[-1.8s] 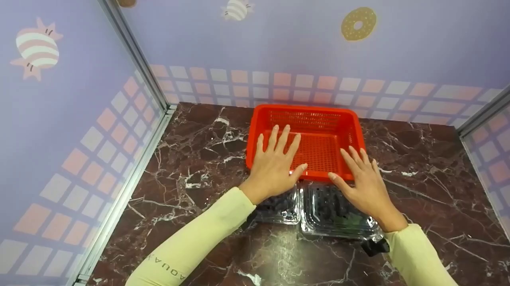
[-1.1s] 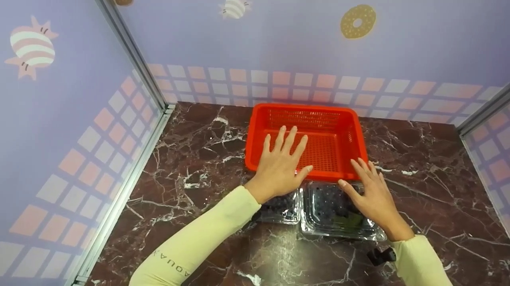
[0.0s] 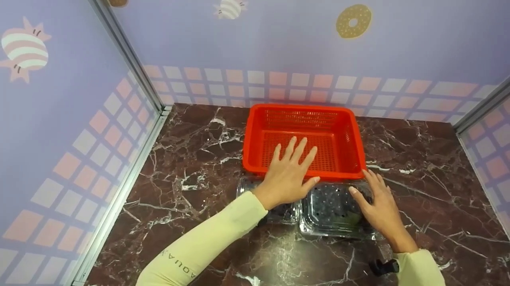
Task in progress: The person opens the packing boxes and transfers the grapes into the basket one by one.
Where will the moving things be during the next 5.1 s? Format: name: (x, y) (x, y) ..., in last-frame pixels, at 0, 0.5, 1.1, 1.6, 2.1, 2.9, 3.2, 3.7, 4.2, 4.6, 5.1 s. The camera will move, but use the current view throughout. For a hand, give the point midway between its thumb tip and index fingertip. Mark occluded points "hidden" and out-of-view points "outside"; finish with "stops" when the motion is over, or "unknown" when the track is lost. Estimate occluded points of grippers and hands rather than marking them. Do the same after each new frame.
right hand: (353, 176) (357, 180) (362, 185) (367, 190) (365, 194) (368, 201) (368, 203) (368, 204) (369, 203) (370, 204) (361, 214)

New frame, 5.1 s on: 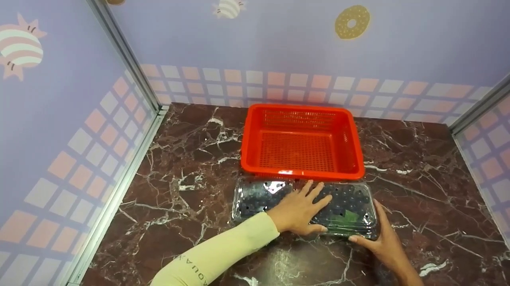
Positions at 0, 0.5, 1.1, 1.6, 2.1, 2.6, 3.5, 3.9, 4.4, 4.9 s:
right hand: (359, 214) (359, 215) (360, 217) (361, 216) (367, 213) (370, 213) (368, 216) (368, 220) (368, 221) (369, 224)

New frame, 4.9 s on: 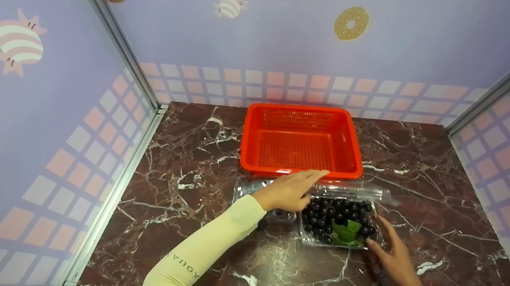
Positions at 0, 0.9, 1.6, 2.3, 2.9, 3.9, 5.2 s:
left hand: (317, 181) (310, 164) (316, 161) (332, 171) (338, 191) (340, 214) (338, 216)

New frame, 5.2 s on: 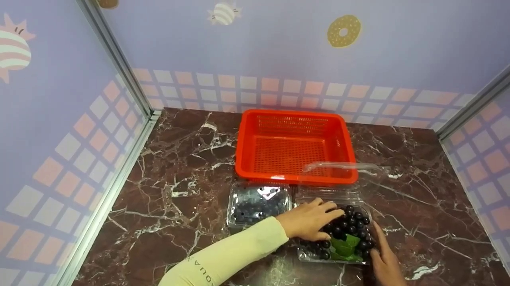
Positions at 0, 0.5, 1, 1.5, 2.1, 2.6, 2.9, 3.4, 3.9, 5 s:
bunch of dark grapes with green leaf: (335, 231) (335, 231) (335, 231) (335, 231) (335, 232) (335, 233) (336, 233) (336, 232) (339, 230) (351, 213)
left hand: (335, 222) (336, 224) (334, 228) (335, 234) (338, 233) (340, 228) (340, 223) (341, 224) (343, 224) (354, 209)

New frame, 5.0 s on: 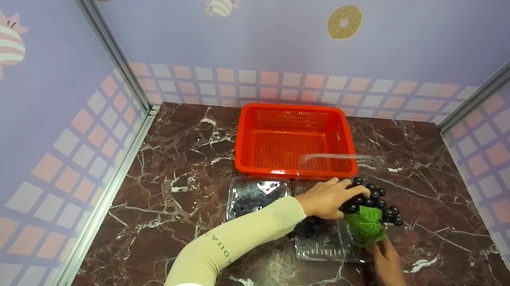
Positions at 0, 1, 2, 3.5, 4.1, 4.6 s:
bunch of dark grapes with green leaf: (351, 207) (362, 195) (356, 178) (318, 147) (306, 139) (300, 132)
left hand: (353, 203) (360, 189) (350, 169) (310, 142) (297, 130) (292, 125)
right hand: (371, 229) (381, 225) (382, 204) (358, 207) (355, 206) (345, 211)

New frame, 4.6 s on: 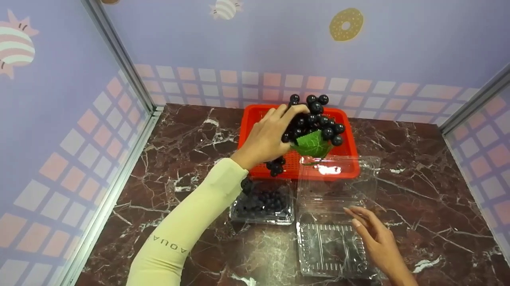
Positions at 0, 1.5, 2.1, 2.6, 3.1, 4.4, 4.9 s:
bunch of dark grapes with green leaf: (303, 133) (289, 131) (286, 136) (282, 145) (278, 147) stops
left hand: (295, 125) (283, 123) (282, 129) (278, 132) (279, 124) (276, 133) (279, 143)
right hand: (348, 211) (337, 220) (338, 224) (337, 227) (338, 229) (325, 216) (318, 212)

